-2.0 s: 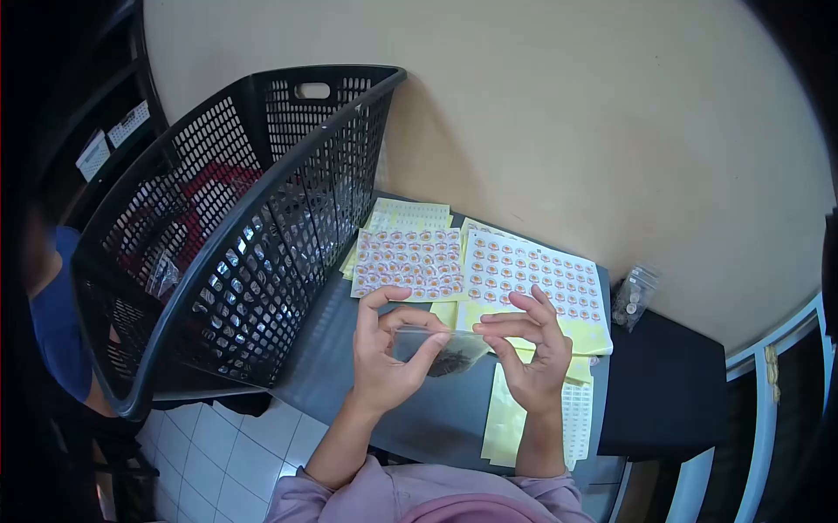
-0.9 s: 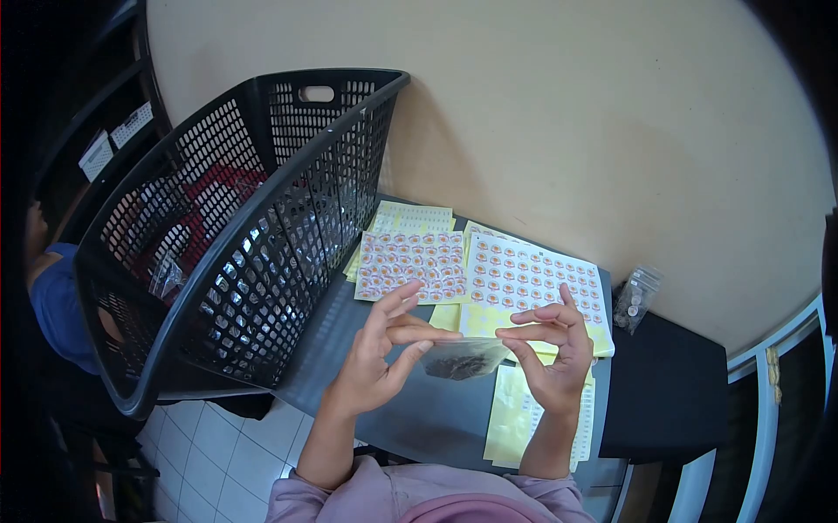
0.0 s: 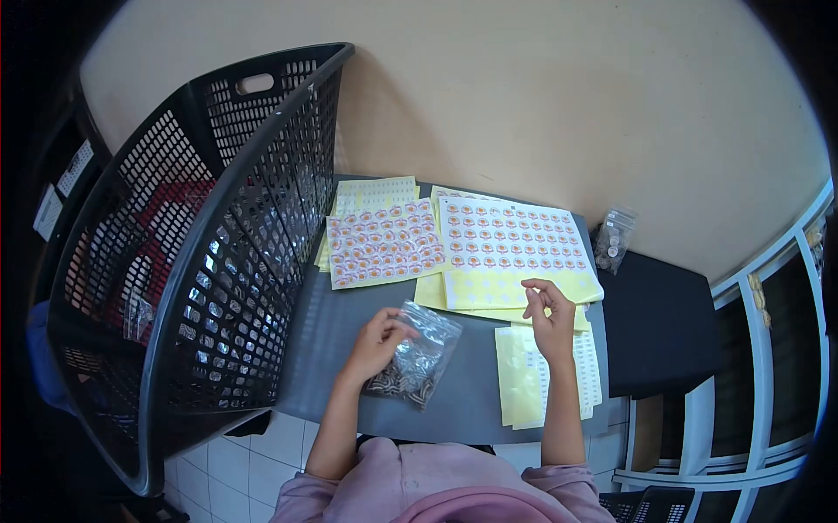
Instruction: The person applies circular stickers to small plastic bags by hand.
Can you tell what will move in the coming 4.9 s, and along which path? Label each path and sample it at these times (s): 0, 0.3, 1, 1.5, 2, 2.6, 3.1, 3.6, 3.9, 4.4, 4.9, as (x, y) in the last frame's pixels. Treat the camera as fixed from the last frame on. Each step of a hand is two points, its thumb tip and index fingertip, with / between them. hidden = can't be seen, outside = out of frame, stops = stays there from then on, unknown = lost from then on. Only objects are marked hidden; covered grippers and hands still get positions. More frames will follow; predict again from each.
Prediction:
clear zip bag of swirl snacks: (416, 354) (420, 371) (420, 371) (420, 371) (420, 371) (420, 371) (420, 371) (425, 366) (422, 369) (456, 305) (466, 316)
round pink logo sticker: hidden hidden hidden hidden hidden (353, 318) (469, 315) (458, 335) (451, 351) (483, 326) (472, 315)
left hand: (406, 327)/(406, 316) (339, 285)/(328, 268) (342, 288)/(331, 269) (339, 279)/(346, 283) (346, 282)/(348, 290) (346, 282)/(348, 286) (352, 293)/(318, 271) (402, 356)/(376, 311) (415, 400)/(406, 362) (463, 340)/(448, 291) (463, 353)/(460, 303)
right hand: (530, 292)/(523, 283) (485, 294)/(477, 282) (352, 279)/(350, 268) (354, 294)/(350, 284) (354, 295)/(354, 291) (363, 315)/(363, 309) (457, 355)/(475, 323) (461, 356)/(471, 338) (461, 356)/(466, 352) (494, 329)/(498, 327) (486, 317)/(490, 313)

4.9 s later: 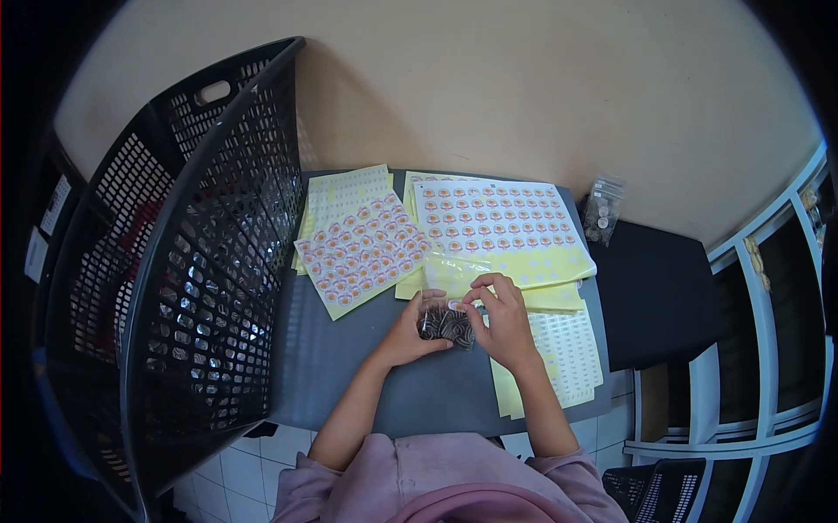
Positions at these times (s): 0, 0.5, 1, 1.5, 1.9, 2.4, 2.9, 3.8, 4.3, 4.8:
clear zip bag of swirl snacks: (452, 306) (449, 307) (449, 305) (456, 307) (457, 310) (453, 303) (436, 299) stops
round pink logo sticker: (456, 306) (450, 303) (452, 305) (458, 308) (459, 310) (452, 304) (438, 291) stops
left hand: (451, 346)/(443, 293) (451, 346)/(445, 296) (451, 345)/(444, 296) (458, 351)/(451, 298) (462, 352)/(455, 296) (455, 347)/(441, 288) (482, 372)/(463, 323) (524, 344)/(505, 311) (528, 350)/(525, 314) (529, 352)/(527, 311)
right hand: (469, 307)/(473, 303) (463, 307)/(467, 302) (457, 312)/(469, 293) (452, 335)/(461, 294) (452, 344)/(459, 301) (485, 359)/(494, 333) (559, 356)/(562, 340) (535, 354)/(551, 327) (537, 345)/(545, 343) (549, 341)/(549, 342)

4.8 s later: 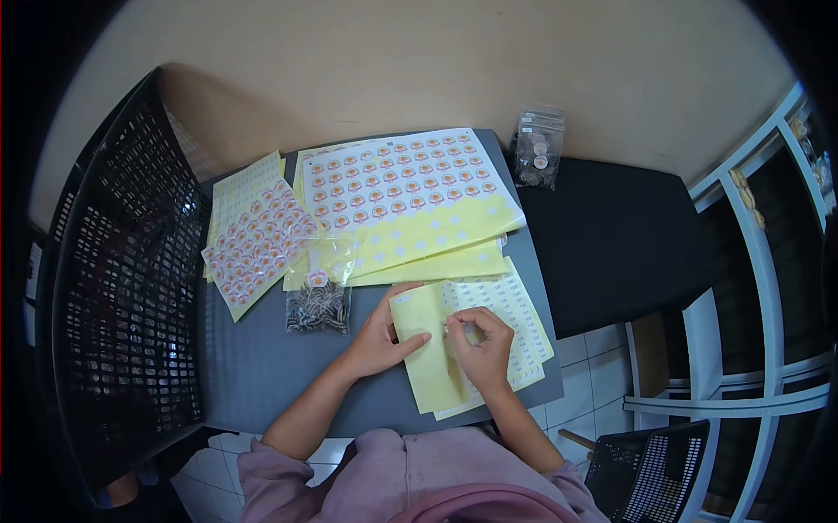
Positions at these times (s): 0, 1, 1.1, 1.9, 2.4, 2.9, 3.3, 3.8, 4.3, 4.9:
clear zip bag of swirl snacks: (319, 286) (339, 285) (345, 287) (419, 276) (426, 287) (427, 302) (430, 303) (435, 305) (426, 288) (506, 204)
round pink logo sticker: (317, 278) (338, 280) (344, 281) (416, 273) (427, 286) hidden hidden hidden (425, 287) (516, 205)
tiny white label: (446, 323) (466, 321) (470, 323) (487, 332) (423, 259) (405, 257) (408, 260) (392, 252) (378, 246) (494, 170)
left hand: (427, 337)/(421, 286) (333, 295)/(317, 257) (334, 287)/(318, 256) (402, 269)/(399, 240) (416, 283)/(403, 240) (424, 297)/(403, 242) (427, 299)/(409, 244) (435, 304)/(413, 247) (413, 285)/(383, 236) (335, 264)/(321, 234)
right hand: (452, 320)/(455, 322) (479, 320)/(476, 303) (482, 320)/(483, 301) (488, 316)/(496, 308) (436, 260)/(433, 235) (415, 261)/(422, 233) (417, 262)/(425, 232) (425, 263)/(443, 229) (440, 263)/(478, 210) (501, 225)/(509, 210)

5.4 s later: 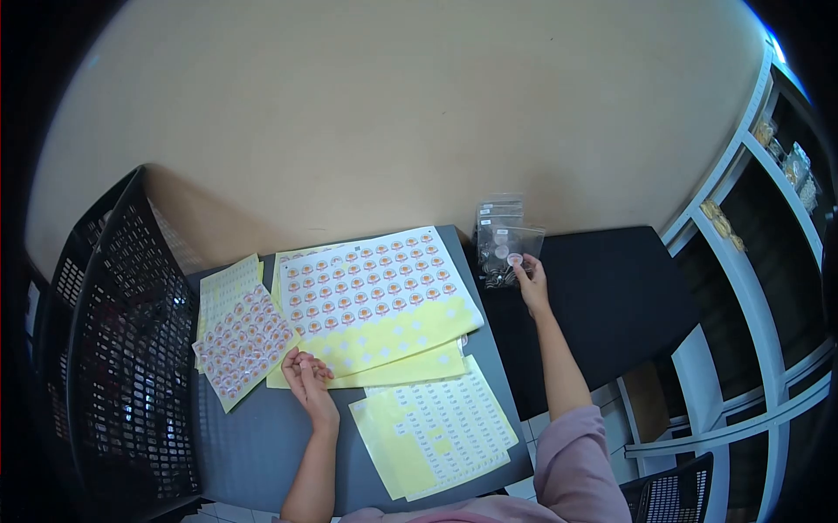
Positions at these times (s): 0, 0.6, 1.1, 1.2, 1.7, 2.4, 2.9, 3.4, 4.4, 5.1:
clear zip bag of swirl snacks: (508, 259) (504, 253) (503, 254) (502, 254) (488, 261) stops
clear zip bag of swirl snacks: hidden hidden hidden hidden hidden hidden hidden hidden (325, 414) (321, 430)
round pink logo sticker: (515, 259) (507, 252) (506, 252) (505, 251) hidden hidden hidden hidden (478, 266) (478, 266)
left hand: (303, 362)/(297, 348) (305, 359)/(301, 348) (302, 359)/(299, 349) (301, 361)/(297, 351) (262, 450)/(258, 442) (217, 514)/(202, 495) (208, 513)/(194, 498) (223, 511)/(210, 495) (324, 399)/(320, 378) (315, 394)/(306, 380)
right hand: (514, 264)/(522, 256) (506, 277)/(523, 250) (510, 285)/(528, 260) (509, 287)/(529, 261) (534, 151)/(546, 126) (68, 384)/(68, 371) (160, 397)/(166, 382) unknown

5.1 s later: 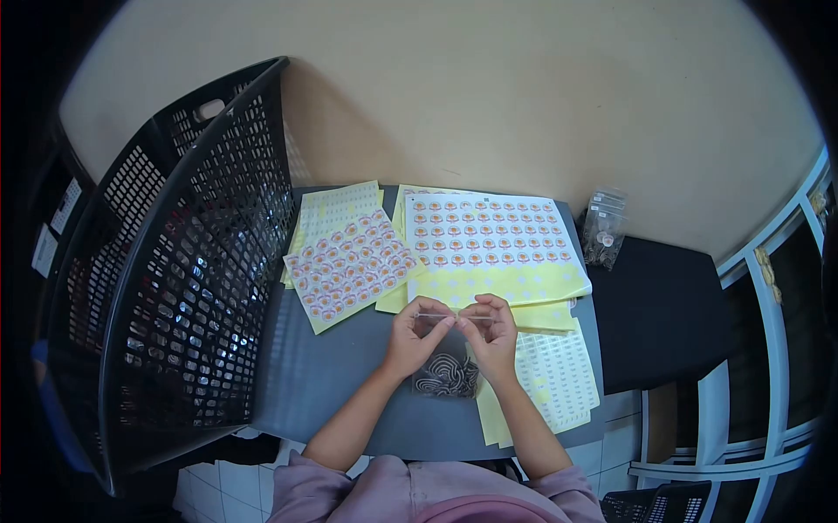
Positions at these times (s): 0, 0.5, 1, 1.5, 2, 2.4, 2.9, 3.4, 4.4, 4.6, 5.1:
clear zip bag of swirl snacks: (448, 361) (446, 364) (446, 362) (445, 357) (442, 351) (442, 351) (452, 331) (460, 360) (462, 356) (463, 357) (443, 358)
left hand: (451, 322)/(445, 307) (450, 325)/(437, 295) (449, 325)/(433, 295) (443, 319)/(422, 289) (431, 307)/(419, 272) (415, 302)/(410, 267) (448, 323)/(451, 298) (457, 330)/(474, 327) (454, 331)/(466, 329) (455, 331)/(467, 328) (445, 318)/(467, 326)
right hand: (460, 321)/(475, 298) (458, 323)/(473, 307) (457, 323)/(474, 309) (465, 320)/(472, 305) (481, 312)/(481, 284) (482, 312)/(484, 283) (530, 306)/(536, 274) (499, 386)/(528, 358) (504, 369)/(520, 364) (510, 368)/(518, 364) (494, 386)/(532, 357)

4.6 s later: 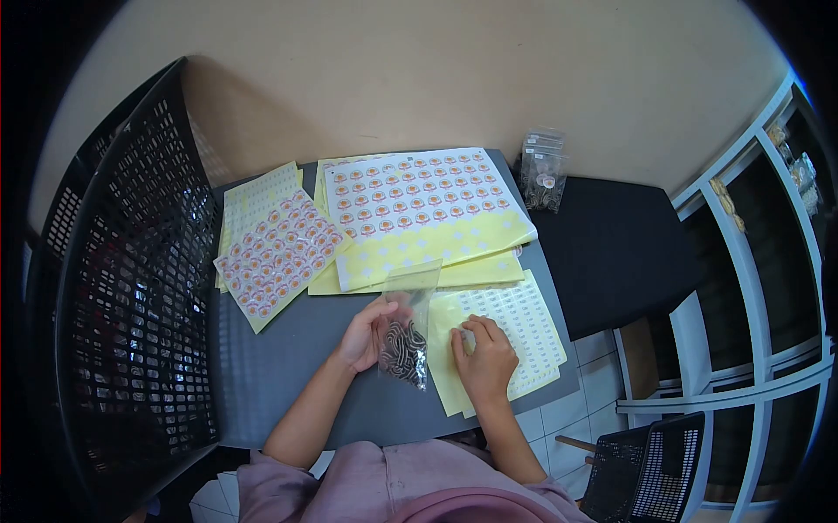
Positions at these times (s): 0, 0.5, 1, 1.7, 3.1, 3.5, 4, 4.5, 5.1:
clear zip bag of swirl snacks: (407, 328) (386, 333) (380, 377) (375, 327) (364, 334) (350, 329) (401, 293) stops
yellow sheet of tiny white labels: (494, 346) (483, 348) (484, 355) (495, 354) (474, 366) stops
tiny white label: hidden hidden hidden hidden (493, 328) (535, 331) (442, 326) (386, 317) (378, 314)
left hand: (391, 303)/(405, 297) (376, 290)/(404, 295) (405, 330)/(427, 353) (380, 316)/(348, 266) (354, 305)/(323, 270) (349, 341)/(341, 310) (400, 323)/(374, 280) (404, 331)/(388, 304) (405, 329)/(392, 305)
right hand: (459, 332)/(468, 327) (445, 354)/(481, 316) (450, 348)/(481, 315) (465, 346)/(485, 321) (497, 331)/(492, 331) (548, 329)/(540, 331) (442, 326)/(454, 329) (386, 323)/(394, 324) (385, 319)/(392, 325)

